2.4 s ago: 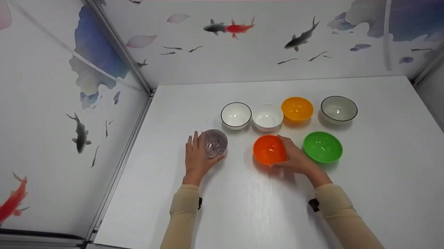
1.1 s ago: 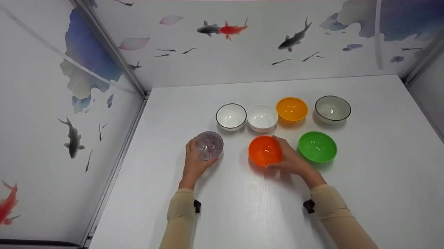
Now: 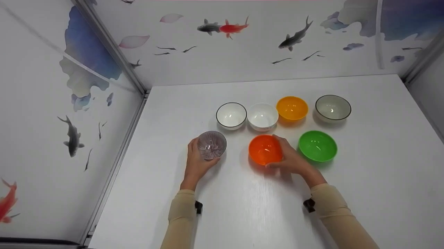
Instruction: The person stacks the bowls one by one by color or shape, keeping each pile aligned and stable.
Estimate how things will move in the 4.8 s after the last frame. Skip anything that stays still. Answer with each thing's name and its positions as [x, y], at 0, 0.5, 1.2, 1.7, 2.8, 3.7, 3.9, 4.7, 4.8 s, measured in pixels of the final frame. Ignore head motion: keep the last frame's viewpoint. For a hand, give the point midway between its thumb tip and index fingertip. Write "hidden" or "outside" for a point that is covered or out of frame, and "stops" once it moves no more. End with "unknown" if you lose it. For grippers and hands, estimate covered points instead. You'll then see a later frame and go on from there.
purple striped bowl: [212, 145] [213, 143] [219, 142] [226, 141] [244, 139] [258, 142] [259, 144] [265, 147] [266, 148]
left hand: [214, 148] [214, 146] [220, 144] [227, 143] [244, 142] [258, 145] [259, 146] [263, 148] [264, 149]

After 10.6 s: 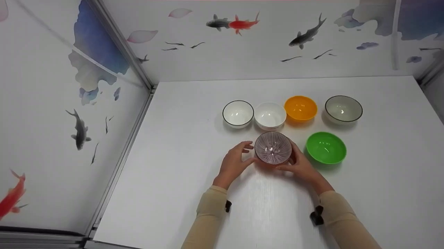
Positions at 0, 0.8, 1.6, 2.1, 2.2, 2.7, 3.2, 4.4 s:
left hand: [257, 151] [255, 152] [250, 151] [247, 151] [247, 151] [245, 150] [242, 149] [240, 141]

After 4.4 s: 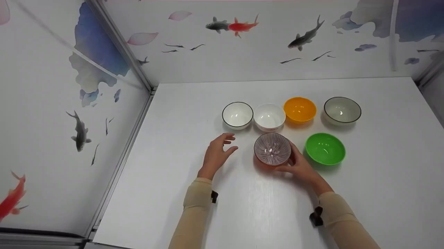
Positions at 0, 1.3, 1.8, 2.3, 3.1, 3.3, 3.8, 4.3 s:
left hand: [239, 142] [236, 134] [236, 133] [235, 133] [232, 131] stops

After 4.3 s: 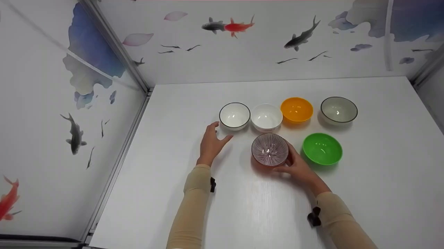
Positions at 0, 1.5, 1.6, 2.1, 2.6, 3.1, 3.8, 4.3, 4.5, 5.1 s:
left hand: [229, 130] [230, 124] [230, 124] [229, 122] [231, 122] [233, 121] stops

